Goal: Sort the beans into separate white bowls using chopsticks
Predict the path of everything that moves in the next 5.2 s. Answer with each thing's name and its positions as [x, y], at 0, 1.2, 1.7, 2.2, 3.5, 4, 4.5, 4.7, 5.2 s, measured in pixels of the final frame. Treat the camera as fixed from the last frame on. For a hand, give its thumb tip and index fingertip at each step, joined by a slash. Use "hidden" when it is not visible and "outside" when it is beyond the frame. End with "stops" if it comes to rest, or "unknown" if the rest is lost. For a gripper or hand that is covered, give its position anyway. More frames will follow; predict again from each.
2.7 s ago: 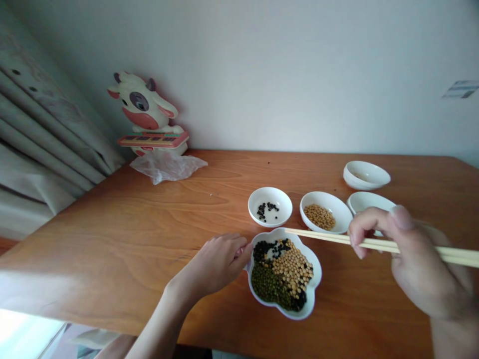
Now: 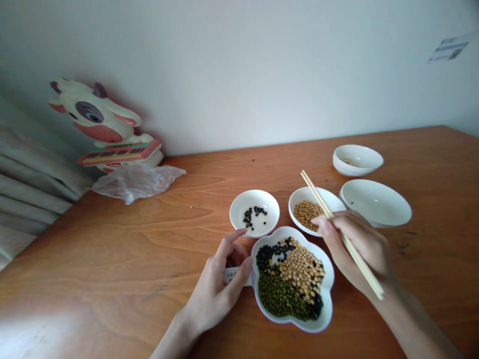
pair of wooden chopsticks: [342, 234] [345, 253] [307, 254] [287, 258] [358, 241] [356, 238] [377, 242] [380, 240] [371, 236]
left hand: [249, 256]/[249, 231] [257, 275]/[262, 250] [255, 278]/[262, 243] [253, 278]/[255, 237] [264, 281]/[250, 295] [257, 285]/[245, 296] [257, 294]/[243, 302] [258, 292]/[242, 302] [261, 273]/[247, 295]
right hand: [322, 225]/[317, 231] [316, 240]/[329, 255] [290, 254]/[293, 263] [267, 254]/[274, 264] [367, 221]/[339, 247] [358, 242]/[347, 232] [399, 214]/[347, 240] [386, 210]/[347, 235] [375, 210]/[354, 241]

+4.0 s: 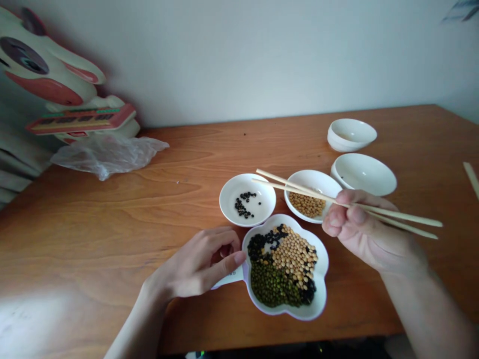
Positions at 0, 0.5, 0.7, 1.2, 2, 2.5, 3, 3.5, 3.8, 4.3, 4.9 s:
pair of wooden chopsticks: [348, 204] [368, 208] [373, 205] [363, 203] [352, 241] [338, 231] [335, 230] [334, 237] [331, 243] [337, 231] [353, 254]
left hand: [247, 254]/[235, 265] [246, 262]/[233, 270] [248, 261]/[232, 270] [251, 244]/[237, 264] [250, 241]/[236, 259] stops
right hand: [349, 209]/[340, 200] [395, 179]/[339, 207] [383, 175]/[339, 202] [371, 176]/[345, 209] [348, 228]/[325, 247] [306, 220]/[303, 243] [320, 221]/[309, 245] [298, 231]/[301, 253] [304, 224]/[298, 255] [348, 203]/[310, 245] [412, 231]/[340, 262]

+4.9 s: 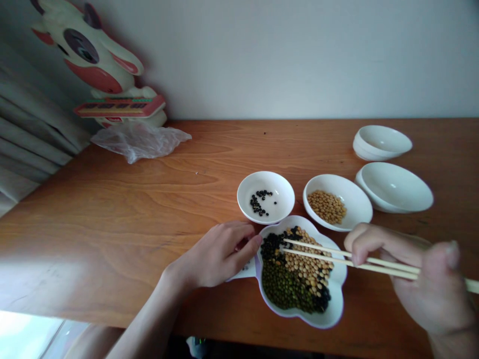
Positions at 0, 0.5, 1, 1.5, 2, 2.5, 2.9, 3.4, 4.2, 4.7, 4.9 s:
pair of wooden chopsticks: [382, 266] [392, 271] [392, 269] [393, 271] [398, 261] [399, 262] [404, 289] [401, 286] [398, 261] [400, 288] [403, 289]
right hand: [465, 250]/[363, 274] [438, 255]/[354, 272] [454, 252]/[359, 275] [446, 253]/[357, 275] outside/[376, 264] outside/[381, 266] [466, 280]/[356, 285] [443, 267]/[353, 281] outside/[369, 262] outside/[375, 292] outside/[369, 290]

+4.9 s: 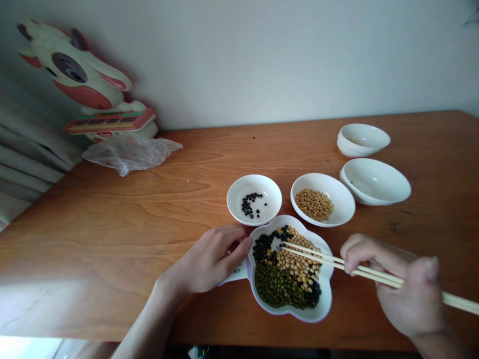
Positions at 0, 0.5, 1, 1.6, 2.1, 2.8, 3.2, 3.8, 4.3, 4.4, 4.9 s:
pair of wooden chopsticks: [382, 277] [380, 277] [376, 240] [381, 268] [384, 277] [386, 256] [366, 242] [381, 275] [381, 271] [380, 266] [374, 249]
black bean: hidden hidden hidden hidden [283, 242] [281, 223] hidden hidden hidden hidden hidden
black bean: hidden hidden hidden hidden hidden hidden hidden hidden [282, 238] [280, 233] [260, 214]
right hand: [463, 274]/[355, 281] [445, 269]/[353, 281] [433, 207]/[334, 237] [476, 261]/[361, 274] [449, 268]/[349, 278] outside/[359, 260] [427, 210]/[326, 239] [442, 262]/[349, 275] [434, 256]/[350, 274] [458, 254]/[353, 271] [418, 218]/[324, 245]

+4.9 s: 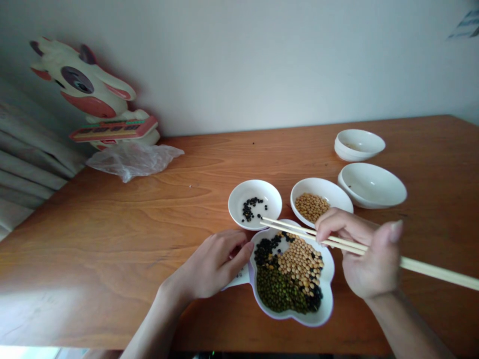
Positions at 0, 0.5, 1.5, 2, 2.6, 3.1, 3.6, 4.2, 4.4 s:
pair of wooden chopsticks: [370, 251] [386, 279] [381, 260] [373, 254] [384, 275] [380, 262] [366, 250] [377, 290] [380, 290]
right hand: [408, 222]/[323, 249] [455, 272]/[356, 280] [468, 242]/[354, 263] [448, 234]/[344, 255] [425, 259]/[346, 272] [446, 244]/[352, 264] [415, 222]/[326, 248] [435, 278]/[351, 292] [439, 282]/[348, 290]

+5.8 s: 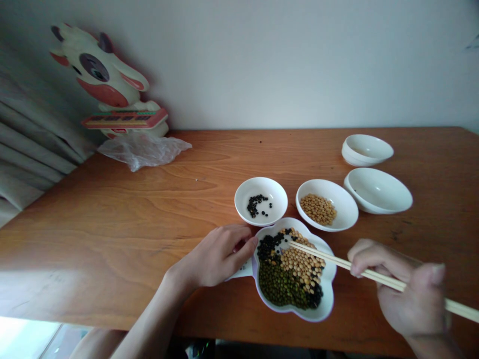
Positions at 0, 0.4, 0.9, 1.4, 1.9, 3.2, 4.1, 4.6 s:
pair of wooden chopsticks: [385, 280] [384, 279] [383, 274] [384, 276] [382, 250] [391, 271] [390, 276] [385, 276]
right hand: [450, 272]/[358, 283] [440, 266]/[351, 275] [411, 255]/[343, 271] [419, 261]/[347, 274] [434, 223]/[339, 245] [429, 251]/[353, 269] [413, 254]/[344, 273] [412, 257]/[341, 274]

